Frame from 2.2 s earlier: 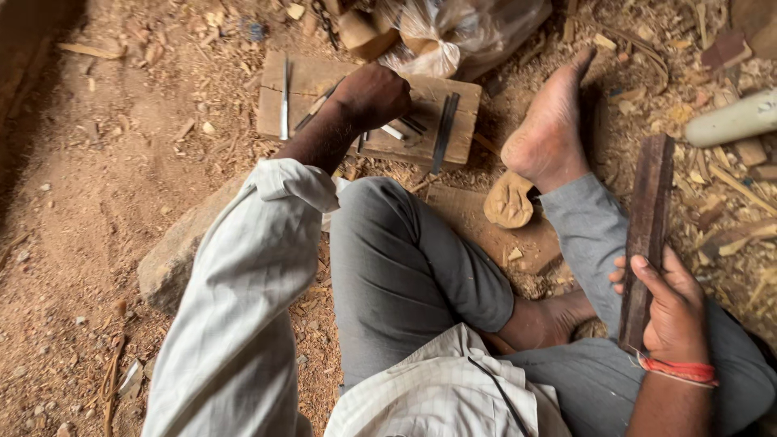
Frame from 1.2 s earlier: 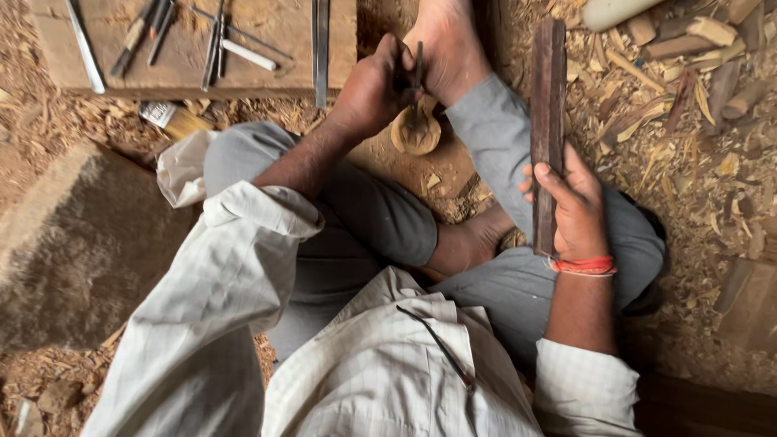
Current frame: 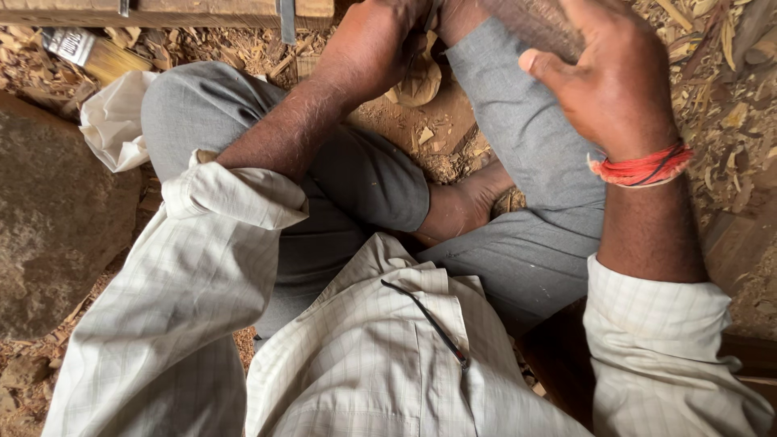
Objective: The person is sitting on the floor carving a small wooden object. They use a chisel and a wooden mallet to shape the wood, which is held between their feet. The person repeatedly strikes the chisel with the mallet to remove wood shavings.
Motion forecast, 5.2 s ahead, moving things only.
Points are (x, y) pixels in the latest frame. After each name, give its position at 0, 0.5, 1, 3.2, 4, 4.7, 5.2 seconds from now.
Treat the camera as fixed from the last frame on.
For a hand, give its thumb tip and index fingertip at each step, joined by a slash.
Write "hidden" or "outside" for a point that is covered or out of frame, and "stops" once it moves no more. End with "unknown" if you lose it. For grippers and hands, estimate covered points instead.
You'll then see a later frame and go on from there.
dark flat wooden mallet: (534, 22) (590, 10) (551, 1) hidden (600, 37) (616, 64) (605, 38)
left hand: (419, 34)/(421, 13) (418, 36)/(415, 22) (416, 35)/(415, 25) (423, 46)/(421, 23) (421, 55)/(425, 24) (414, 32)/(403, 27) (414, 39)/(406, 29)
right hand: (534, 55)/(552, 8) (537, 21)/outside (538, 35)/outside unknown

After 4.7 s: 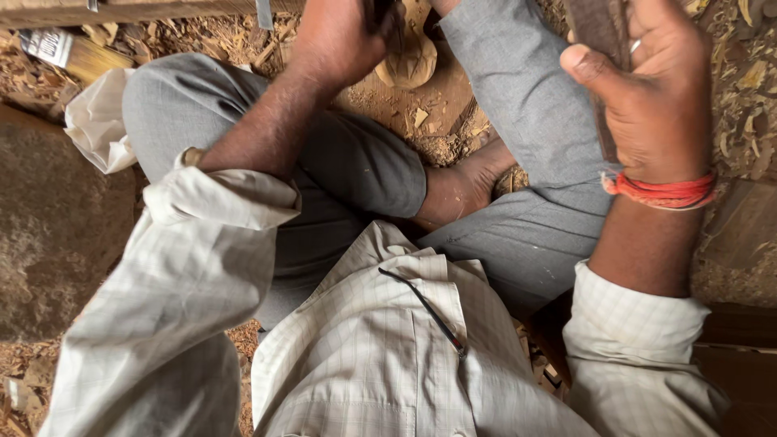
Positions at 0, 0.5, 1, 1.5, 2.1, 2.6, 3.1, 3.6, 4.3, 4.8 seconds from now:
dark flat wooden mallet: (597, 34) (586, 6) (539, 7) (523, 6) (506, 13) (501, 16) (563, 10) outside outside (546, 0)
left hand: (391, 16)/(379, 12) (392, 24)/(383, 13) (395, 18)/(389, 6) (395, 23)/(390, 8) (397, 35)/(394, 11) (391, 40)/(389, 12) (388, 18)/(378, 10) (399, 25)/(391, 15) (400, 13)/(388, 13) (398, 27)/(389, 13)
right hand: (556, 50)/outside (530, 19)/(554, 13) (521, 30)/(543, 6) (526, 27)/outside (516, 42)/outside (511, 56)/outside (542, 45)/outside (527, 29)/outside (543, 4)/(570, 17) (518, 45)/outside

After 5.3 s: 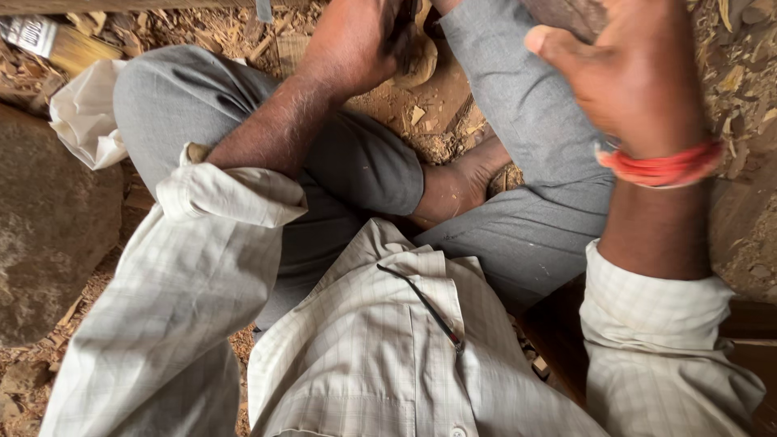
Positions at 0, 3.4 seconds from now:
dark flat wooden mallet: (568, 15) (584, 78)
left hand: (402, 42)/(393, 11) (329, 3)/(332, 6)
right hand: (524, 50)/outside (574, 87)/(572, 76)

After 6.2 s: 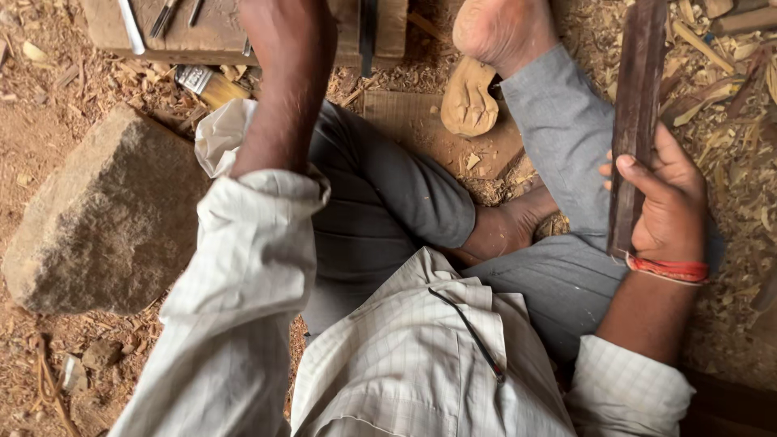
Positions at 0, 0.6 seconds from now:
dark flat wooden mallet: (636, 115) (634, 131)
left hand: outside (331, 7)/(328, 12)

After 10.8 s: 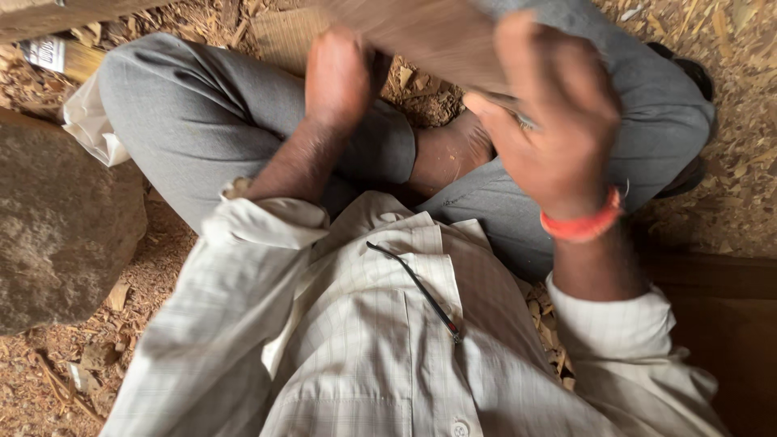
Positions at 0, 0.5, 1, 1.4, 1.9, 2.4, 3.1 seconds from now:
dark flat wooden mallet: (431, 39) (594, 46) (564, 41) (452, 17) (446, 14) (445, 22) (449, 46)
left hand: (391, 40)/(377, 35) (369, 5)/(359, 4) (389, 4)/(380, 5) (389, 20)/(377, 27) (392, 21)/(375, 30) (388, 41)/(377, 27) (387, 52)/(377, 17)
right hand: (467, 89)/(508, 10) (554, 80)/outside (535, 77)/outside (497, 60)/(509, 4) (496, 60)/(505, 12) (490, 62)/outside (486, 65)/(474, 7)

